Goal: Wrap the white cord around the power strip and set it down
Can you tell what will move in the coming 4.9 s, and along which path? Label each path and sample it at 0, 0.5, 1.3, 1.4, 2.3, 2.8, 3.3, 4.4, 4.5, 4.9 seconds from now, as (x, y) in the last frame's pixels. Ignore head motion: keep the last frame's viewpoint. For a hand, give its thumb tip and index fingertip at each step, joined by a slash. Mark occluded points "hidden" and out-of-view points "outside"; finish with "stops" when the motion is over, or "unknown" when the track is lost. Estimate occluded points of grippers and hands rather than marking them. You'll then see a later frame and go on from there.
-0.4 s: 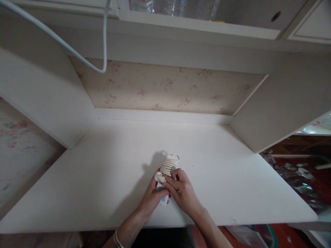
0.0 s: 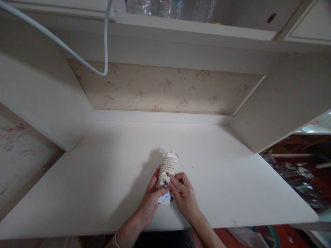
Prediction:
white power strip with blue sockets and cord: (167, 178) (177, 171) (208, 144) (209, 143) (209, 141) (206, 140) stops
left hand: (168, 186)/(161, 167) (176, 186)/(170, 167) (168, 182)/(170, 179) (167, 183)/(169, 181) (166, 184)/(168, 185) (164, 175)/(166, 176) (157, 163)/(154, 171) stops
right hand: (171, 184)/(167, 174) (181, 183)/(178, 172) (214, 146)/(213, 143) (214, 144)/(213, 141) (215, 141)/(217, 150) (204, 145)/(204, 153) (152, 173)/(151, 181) stops

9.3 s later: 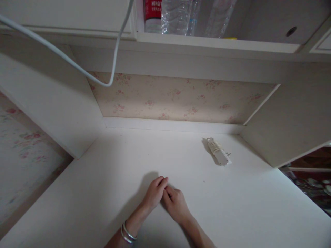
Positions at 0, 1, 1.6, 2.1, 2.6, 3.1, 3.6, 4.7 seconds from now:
white power strip with blue sockets and cord: (219, 152) (219, 152) (219, 152) (219, 152) (220, 153) (209, 156) (169, 171) (185, 223)
left hand: (168, 178)/(164, 187) (168, 178)/(164, 187) (168, 178)/(164, 187) (170, 180)/(166, 189) (169, 180)/(165, 190) (183, 183)/(185, 183) (177, 171)/(175, 171) (171, 232)/(185, 234)
right hand: (164, 190)/(163, 199) (163, 190)/(163, 199) (163, 189)/(163, 200) (228, 161)/(233, 160) (221, 159)/(227, 162) (212, 162)/(214, 168) (176, 191)/(176, 179) (189, 172)/(174, 167)

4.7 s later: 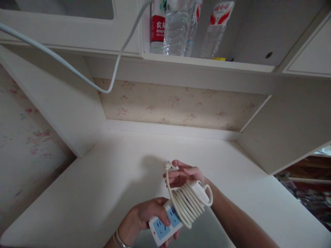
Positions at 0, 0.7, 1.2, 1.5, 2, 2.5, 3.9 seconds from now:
white power strip with blue sockets and cord: (178, 211) (149, 210) (120, 198) (127, 191) (139, 181) (112, 169) (169, 211)
left hand: (166, 225)/(180, 227) (140, 221)/(147, 215) (104, 212)/(113, 210) unknown
right hand: (185, 170)/(172, 166) (231, 139)/(234, 133) unknown

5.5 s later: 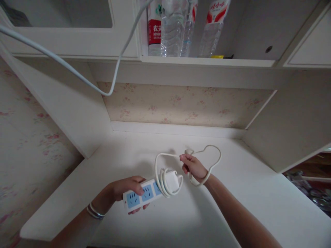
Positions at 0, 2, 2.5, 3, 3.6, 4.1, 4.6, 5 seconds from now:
white power strip with blue sockets and cord: (152, 191) (114, 156) (116, 154) (113, 156) (108, 159) stops
left hand: (143, 193)/(152, 196) (115, 154)/(118, 155) (117, 153)/(115, 162) (114, 154)/(111, 156) (207, 181)/(203, 162) (166, 154)/(166, 159) (176, 173)/(173, 161) (167, 172)/(165, 177)
right hand: (180, 157)/(181, 163) (203, 150)/(203, 148) (207, 165)/(206, 165) (222, 135)/(221, 137) (197, 109)/(195, 108) (257, 98)/(256, 96) (225, 121)/(221, 120) (241, 109)/(241, 108)

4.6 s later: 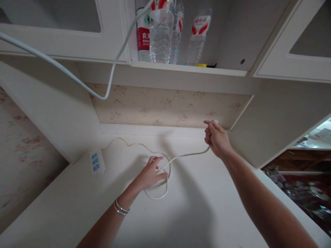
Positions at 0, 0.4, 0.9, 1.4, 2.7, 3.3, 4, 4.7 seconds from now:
left hand: (166, 173)/(164, 162) (157, 173)/(156, 178) (146, 152)/(149, 154) (164, 160)/(172, 175) (168, 161)/(168, 168) (172, 180)/(167, 185) (150, 166)/(146, 174) (141, 155)/(141, 159)
right hand: (209, 122)/(206, 122) (221, 112)/(222, 111) (188, 140)/(186, 139) (164, 153)/(156, 143) (171, 171)/(166, 165) (185, 163)/(184, 168) (234, 154)/(237, 163) unknown

